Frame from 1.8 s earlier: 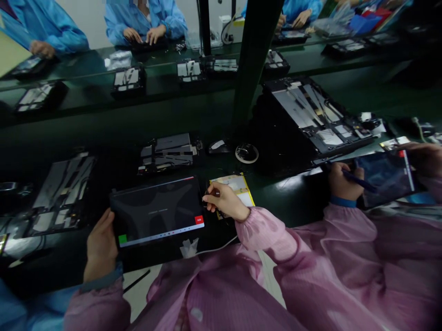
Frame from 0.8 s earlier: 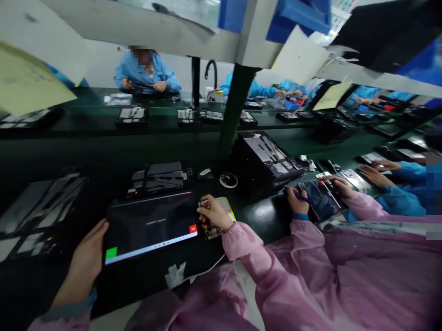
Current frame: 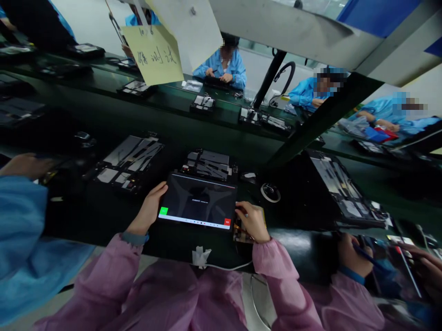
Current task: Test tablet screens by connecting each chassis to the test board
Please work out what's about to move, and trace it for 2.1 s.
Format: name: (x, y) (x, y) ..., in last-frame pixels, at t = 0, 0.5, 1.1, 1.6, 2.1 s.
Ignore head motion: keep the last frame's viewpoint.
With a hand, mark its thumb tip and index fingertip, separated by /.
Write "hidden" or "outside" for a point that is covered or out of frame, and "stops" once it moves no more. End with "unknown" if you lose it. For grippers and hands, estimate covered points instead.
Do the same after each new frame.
right hand: (238, 210)/(234, 208) (238, 210)/(234, 209) (239, 217)/(237, 216) (255, 221)/(253, 216) (186, 224)/(183, 209)

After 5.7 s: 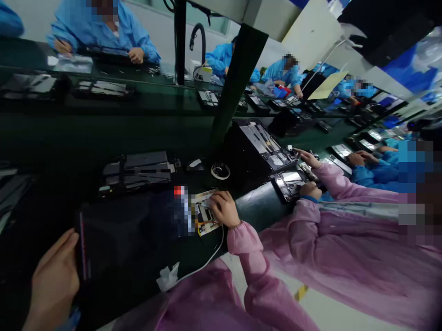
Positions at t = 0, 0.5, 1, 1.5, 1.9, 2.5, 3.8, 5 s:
yellow-edged test board with cable: (207, 211) (206, 210) (209, 210) (212, 210) (213, 209) (211, 209) (208, 210) (216, 205)
right hand: (214, 202)/(209, 199) (211, 205)/(207, 198) (227, 224)/(217, 223) (217, 232)/(214, 238) (214, 234)/(213, 241) (233, 214)/(220, 224) (206, 203)/(201, 204) (194, 228)/(182, 220)

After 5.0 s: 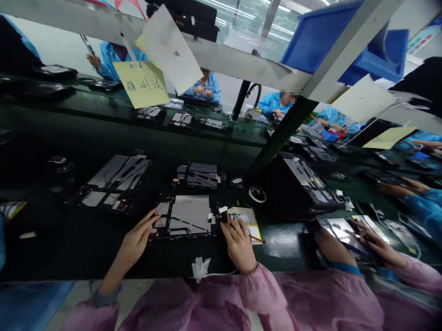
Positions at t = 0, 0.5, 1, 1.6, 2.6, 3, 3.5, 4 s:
black tablet chassis with screen: (185, 218) (184, 217) (187, 210) (190, 206) (203, 139) (186, 139) (153, 135) (153, 135)
black tablet chassis with screen: (198, 176) (198, 176) (198, 176) (198, 176) (198, 176) (198, 175) (200, 176) (194, 199)
left hand: (151, 228)/(158, 218) (155, 230)/(150, 214) (161, 210)/(156, 199) (165, 207)/(162, 201) (174, 178)/(169, 169) (180, 188)/(177, 175) (182, 186)/(178, 175) (169, 213)/(168, 204)
right hand: (228, 235)/(219, 224) (213, 236)/(217, 222) (209, 230)/(224, 207) (213, 204)/(226, 184) (218, 157)/(208, 144) (192, 154)/(189, 142) (225, 176)/(227, 169) (220, 202)/(218, 193)

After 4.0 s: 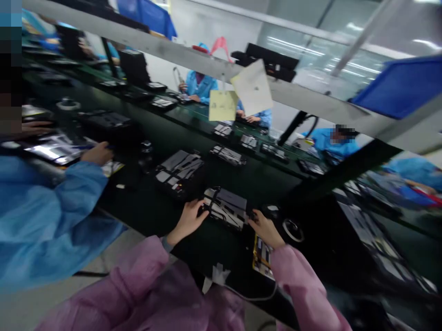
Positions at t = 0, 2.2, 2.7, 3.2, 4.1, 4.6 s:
black tablet chassis with screen: (226, 208) (245, 226) (233, 203) (226, 227) (212, 232) (218, 226)
left hand: (204, 211)/(205, 203) (207, 211)/(215, 208) (210, 191)/(208, 193) (197, 218)/(197, 202) unknown

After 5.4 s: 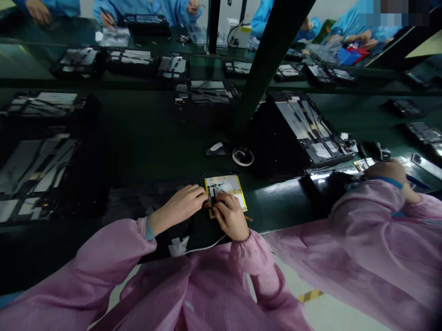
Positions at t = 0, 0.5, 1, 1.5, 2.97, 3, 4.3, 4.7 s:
left hand: (202, 202)/(204, 202) (202, 201)/(204, 202) (202, 201)/(203, 203) (202, 202)/(205, 202) (212, 210)/(214, 207) (213, 212)/(215, 209) (203, 217)/(207, 209) (205, 242)/(207, 245)
right hand: (215, 207)/(212, 208) (216, 207)/(211, 205) (216, 207)/(210, 203) (215, 207)/(210, 202) (239, 209)/(233, 198) (244, 209)/(240, 199) (232, 224)/(220, 216) (229, 232)/(221, 229)

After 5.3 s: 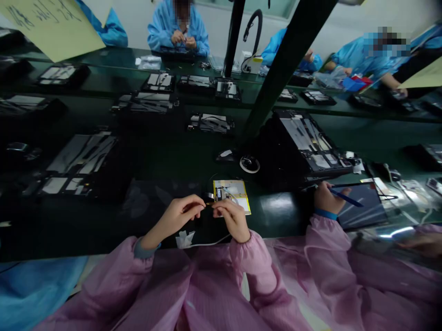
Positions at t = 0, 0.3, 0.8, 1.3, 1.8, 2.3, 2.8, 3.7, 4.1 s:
right hand: (218, 207)/(211, 208) (210, 206)/(205, 206) (208, 208)/(204, 208) (210, 206)/(205, 208) (211, 206)/(206, 209) (211, 207)/(206, 209) (211, 207)/(205, 208) (210, 207)/(206, 209) (236, 193)/(231, 190)

